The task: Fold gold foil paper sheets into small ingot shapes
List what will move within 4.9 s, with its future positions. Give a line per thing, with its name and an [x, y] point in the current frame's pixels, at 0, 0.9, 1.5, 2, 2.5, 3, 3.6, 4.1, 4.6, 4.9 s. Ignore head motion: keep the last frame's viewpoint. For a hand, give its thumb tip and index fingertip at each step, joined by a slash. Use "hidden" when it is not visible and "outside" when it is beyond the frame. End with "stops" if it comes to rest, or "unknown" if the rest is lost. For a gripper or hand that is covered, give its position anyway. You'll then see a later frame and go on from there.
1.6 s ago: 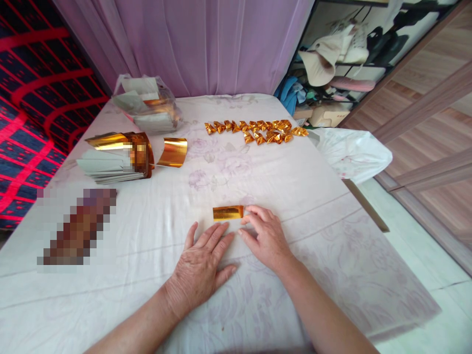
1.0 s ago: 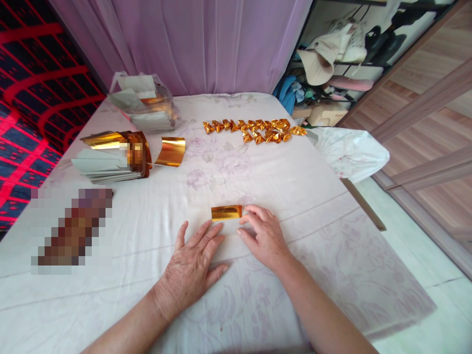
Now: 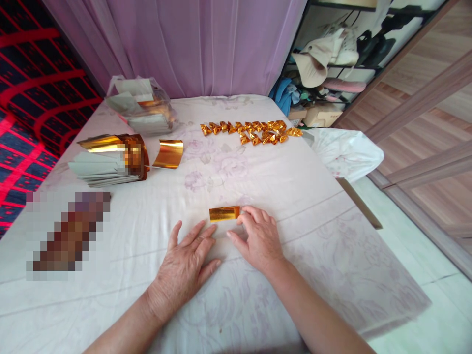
left hand: [219, 258]/[215, 245] [217, 253]/[220, 236] [217, 252]/[222, 235] [216, 252]/[222, 235] [215, 253]/[222, 234] [213, 253]/[223, 235] [213, 262]/[222, 243] [216, 236]/[217, 222] [216, 236]/[217, 224] [216, 236]/[216, 226]
right hand: [230, 232]/[237, 225] [243, 229]/[237, 225] [239, 226]/[235, 224] [227, 227]/[233, 222] [237, 226]/[236, 221] [228, 228]/[233, 221] [239, 228]/[231, 216] [239, 229]/[234, 221] stops

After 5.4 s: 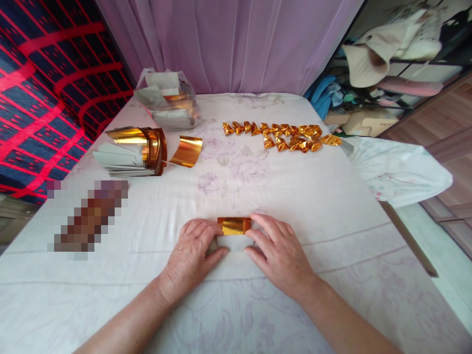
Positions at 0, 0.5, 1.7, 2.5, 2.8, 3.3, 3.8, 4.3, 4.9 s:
gold foil paper sheet: [235, 229] [234, 231] [234, 231] [234, 242] [236, 245] [237, 244] [238, 247] [231, 238] [235, 235]
left hand: [222, 247]/[223, 236] [223, 247]/[223, 236] [221, 247]/[226, 235] [223, 247]/[223, 247] [222, 254]/[224, 243] [222, 254]/[226, 241] [224, 250]/[230, 240] [237, 263]/[238, 241] [223, 245]/[223, 252]
right hand: [250, 243]/[245, 236] [252, 237]/[254, 241] [255, 239]/[250, 243] [253, 262]/[251, 270] [257, 238]/[256, 246] [255, 235]/[252, 234] [256, 234]/[255, 238] [249, 246]/[245, 249] [255, 247]/[253, 239]

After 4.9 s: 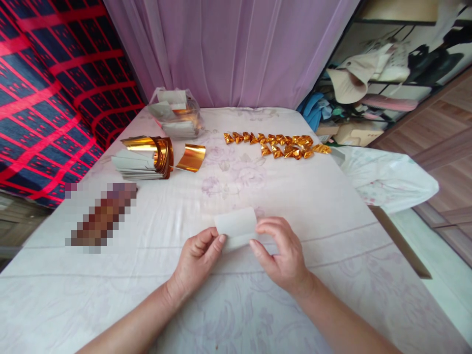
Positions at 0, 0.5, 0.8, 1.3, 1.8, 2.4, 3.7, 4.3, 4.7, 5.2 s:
gold foil paper sheet: [237, 228] [239, 236] [239, 232] [241, 236] [241, 237] [240, 233] [239, 230] stops
left hand: [226, 238]/[226, 246] [222, 237]/[221, 229] [227, 249]/[235, 240] [233, 263]/[238, 238] [232, 263]/[239, 241] [229, 250]/[230, 248] [227, 242]/[236, 235] [228, 243]/[236, 235] [230, 248]/[238, 236] [231, 259]/[239, 241]
right hand: [254, 239]/[253, 232] [253, 230]/[251, 215] [251, 227]/[250, 210] [262, 235]/[248, 235] [261, 248]/[246, 244] [258, 241]/[252, 244] [255, 231]/[256, 238] [248, 235]/[249, 234] [245, 237]/[249, 234] [254, 236]/[249, 232]

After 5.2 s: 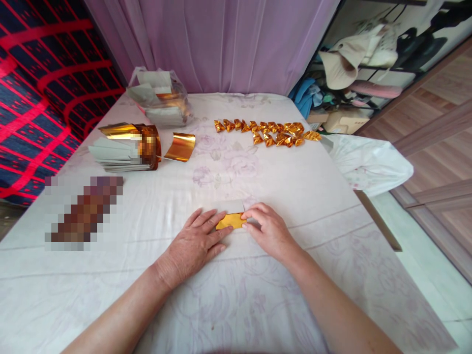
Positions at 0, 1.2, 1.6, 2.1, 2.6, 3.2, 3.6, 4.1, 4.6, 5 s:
left hand: [224, 246]/[232, 229] [216, 246]/[224, 230] [217, 246]/[224, 231] [214, 240]/[225, 228] [219, 230]/[220, 226] [215, 224]/[218, 222] [215, 222]/[216, 226] [214, 222]/[217, 225] [219, 223]/[216, 225] [219, 221]/[216, 225]
right hand: [246, 223]/[242, 220] [233, 240]/[229, 219] [242, 234]/[243, 211] [233, 235]/[221, 229] [225, 230]/[221, 226] [230, 226]/[226, 231] [228, 225]/[227, 231] [232, 223]/[229, 228] stops

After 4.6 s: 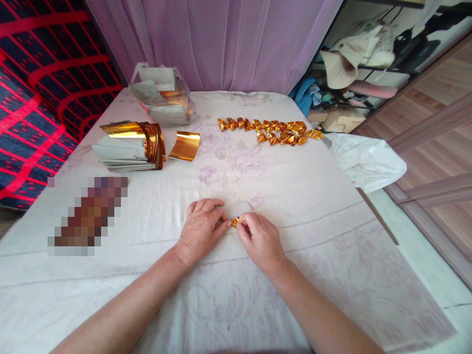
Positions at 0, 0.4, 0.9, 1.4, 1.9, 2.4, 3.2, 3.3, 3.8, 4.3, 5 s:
right hand: [243, 221]/[240, 228] [242, 221]/[240, 227] [242, 222]/[240, 227] [245, 226]/[242, 230] [245, 227]/[242, 232] [244, 226]/[239, 232] [241, 230]/[235, 231] stops

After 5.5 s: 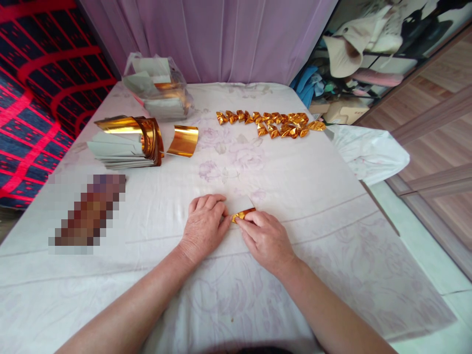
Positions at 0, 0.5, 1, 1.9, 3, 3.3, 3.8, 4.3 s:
left hand: [229, 216]/[226, 218] [230, 218]/[226, 216] [230, 218]/[226, 217] [225, 215]/[226, 216] [237, 227]/[240, 221] [237, 229]/[234, 221] [233, 223]/[230, 222] [234, 229]/[228, 220]
right hand: [244, 227]/[234, 221] [243, 228]/[235, 222] [248, 231]/[236, 226] [251, 235]/[241, 229] [265, 221]/[251, 215] [261, 225]/[247, 213] [257, 227]/[242, 220] [249, 226]/[237, 222]

